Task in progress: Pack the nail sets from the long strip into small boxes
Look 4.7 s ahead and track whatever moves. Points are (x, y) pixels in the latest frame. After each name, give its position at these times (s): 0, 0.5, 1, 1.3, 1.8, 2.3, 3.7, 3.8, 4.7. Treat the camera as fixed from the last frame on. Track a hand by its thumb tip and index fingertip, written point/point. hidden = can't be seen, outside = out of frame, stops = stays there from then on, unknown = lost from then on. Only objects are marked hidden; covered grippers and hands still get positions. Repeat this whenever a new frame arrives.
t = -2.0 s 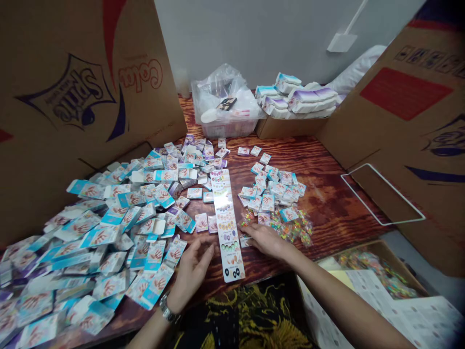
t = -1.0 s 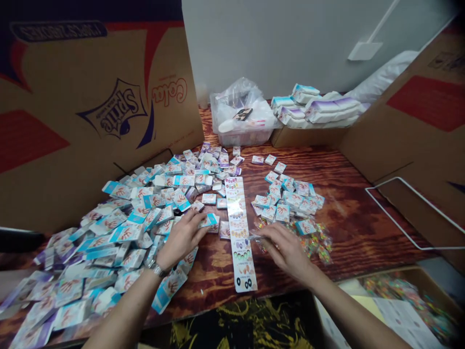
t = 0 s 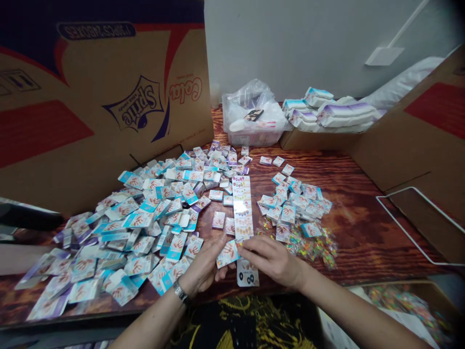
small blue and white box: (227, 254) (239, 249) (239, 249) (244, 249) (241, 245) (242, 243) (282, 192) stops
long nail sticker strip: (244, 228) (244, 228) (244, 228) (244, 228) (244, 228) (244, 228) (244, 228) (244, 228) (244, 241)
left hand: (229, 234)/(236, 246) (239, 257)/(238, 236) (236, 255)/(240, 234) (237, 256)/(244, 237) (236, 256)/(242, 236) (237, 253)/(240, 231) (248, 258)/(248, 242) (247, 258)/(248, 242) (241, 242)/(245, 236)
right hand: (253, 259)/(237, 255) (249, 241)/(246, 237) (247, 249)/(240, 244) (250, 247)/(243, 246) (247, 244)/(241, 240) (248, 251)/(239, 236) (282, 201)/(281, 187) (254, 216)/(250, 198) (255, 230)/(243, 226)

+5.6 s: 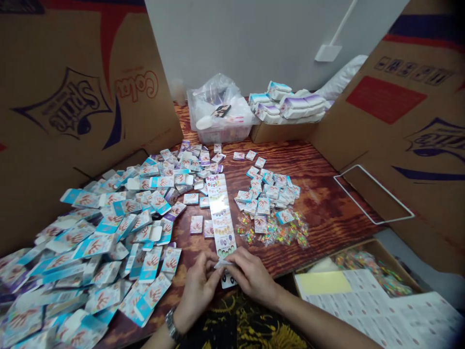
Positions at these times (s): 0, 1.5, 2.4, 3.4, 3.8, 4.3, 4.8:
long nail sticker strip: (225, 263) (242, 233) (211, 239) hidden hidden hidden hidden
small blue and white box: hidden hidden (201, 245) (214, 244) stops
left hand: (224, 266)/(223, 261) (148, 227)/(155, 215) (204, 256)/(201, 225) (207, 254)/(213, 231) (206, 255)/(215, 233) (211, 257)/(221, 238) (210, 253)/(216, 237)
right hand: (229, 266)/(223, 266) (242, 237)/(240, 235) (219, 250)/(212, 253) (218, 242)/(217, 235) (218, 245)/(216, 238) (219, 244)/(211, 231) (221, 241)/(218, 230)

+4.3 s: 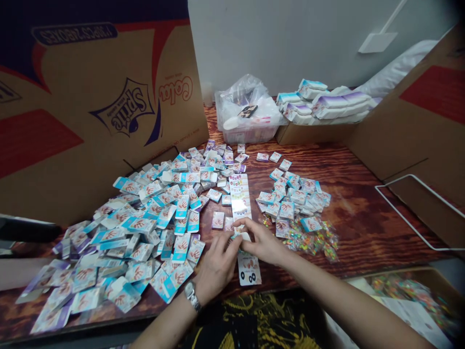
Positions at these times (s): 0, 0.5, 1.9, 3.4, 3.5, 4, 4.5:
long nail sticker strip: (243, 223) (243, 223) (243, 223) (243, 223) (243, 223) (248, 234) (239, 245)
left hand: (232, 252)/(243, 236) (232, 249)/(239, 234) (233, 247)/(234, 225) (247, 259)/(250, 243) (247, 260)/(250, 243) (242, 238)/(243, 249) (234, 232)/(234, 226)
right hand: (241, 242)/(234, 227) (244, 239)/(241, 227) (245, 249)/(239, 236) (241, 224)/(235, 204) (241, 223)/(236, 209) (257, 215)/(247, 214) (243, 263)/(236, 264)

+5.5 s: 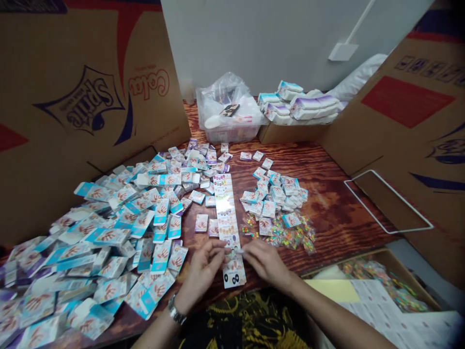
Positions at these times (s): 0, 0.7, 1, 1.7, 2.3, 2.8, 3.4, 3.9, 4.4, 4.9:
long nail sticker strip: (234, 251) (246, 230) (243, 227) (214, 240) hidden hidden hidden hidden hidden hidden
small blue and white box: hidden hidden hidden (202, 241) (209, 250) (217, 247) (223, 242) (219, 245) (221, 249) (269, 185)
left hand: (227, 251)/(225, 247) (174, 232)/(176, 222) (171, 207)/(167, 193) (197, 233)/(194, 224) (216, 261)/(215, 238) (212, 256)/(216, 233) (217, 256)/(224, 241) (215, 256)/(215, 232) (217, 251)/(211, 227) (232, 257)/(233, 238)
right hand: (245, 253)/(241, 254) (250, 231)/(247, 228) (248, 231)/(243, 226) (222, 247)/(213, 243) (227, 253)/(218, 249) (227, 248)/(222, 246) (226, 246)/(223, 236) (222, 244)/(220, 241) (223, 258)/(213, 241) (265, 194)/(264, 181)

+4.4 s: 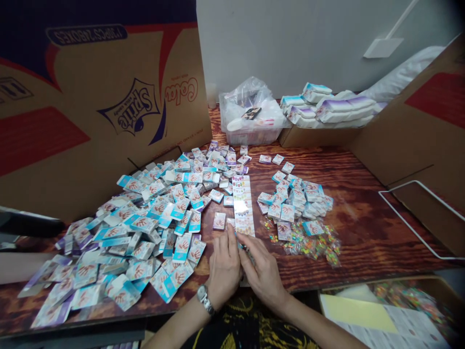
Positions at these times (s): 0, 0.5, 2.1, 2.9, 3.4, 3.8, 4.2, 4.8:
small blue and white box: (240, 247) (290, 189) hidden hidden hidden hidden hidden hidden
long nail sticker strip: (245, 228) (245, 228) (240, 239) (247, 253) (264, 223) (263, 226) (265, 225) (254, 217)
left hand: (235, 249)/(231, 224) (248, 257)/(250, 239) (236, 238)/(239, 227) (250, 251)/(249, 243) (245, 250)/(247, 245) (199, 207)/(199, 196) (194, 199)/(202, 198) (212, 205)/(215, 202)
right hand: (242, 255)/(233, 238) (286, 198)/(285, 185) (242, 236)/(237, 226) (255, 261)/(249, 257) (270, 225)/(268, 221) (268, 227)/(264, 219) (269, 227)/(266, 224) (260, 222)/(253, 219)

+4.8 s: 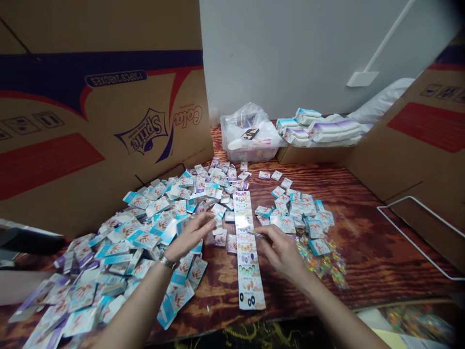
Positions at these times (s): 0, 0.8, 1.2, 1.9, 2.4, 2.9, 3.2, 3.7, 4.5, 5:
small blue and white box: (211, 219) (230, 260) (235, 261) (240, 259) (245, 260) (245, 262) (247, 258) (243, 259) (240, 259) (245, 250)
left hand: (215, 221)/(217, 217) (227, 243)/(237, 261) (231, 247)/(240, 256) (236, 269)/(238, 243) (236, 268)/(245, 247) (238, 270)/(246, 249) (238, 273)/(250, 256) (240, 268)/(245, 251) (238, 267)/(237, 242) (244, 261)/(241, 234)
right hand: (261, 238)/(254, 234) (253, 256)/(240, 251) (248, 252)/(245, 245) (248, 260)/(242, 257) (250, 258)/(246, 250) (250, 257)/(248, 251) (250, 260)/(247, 248) (251, 257)/(246, 251) (249, 261)/(238, 253) (250, 257)/(243, 243)

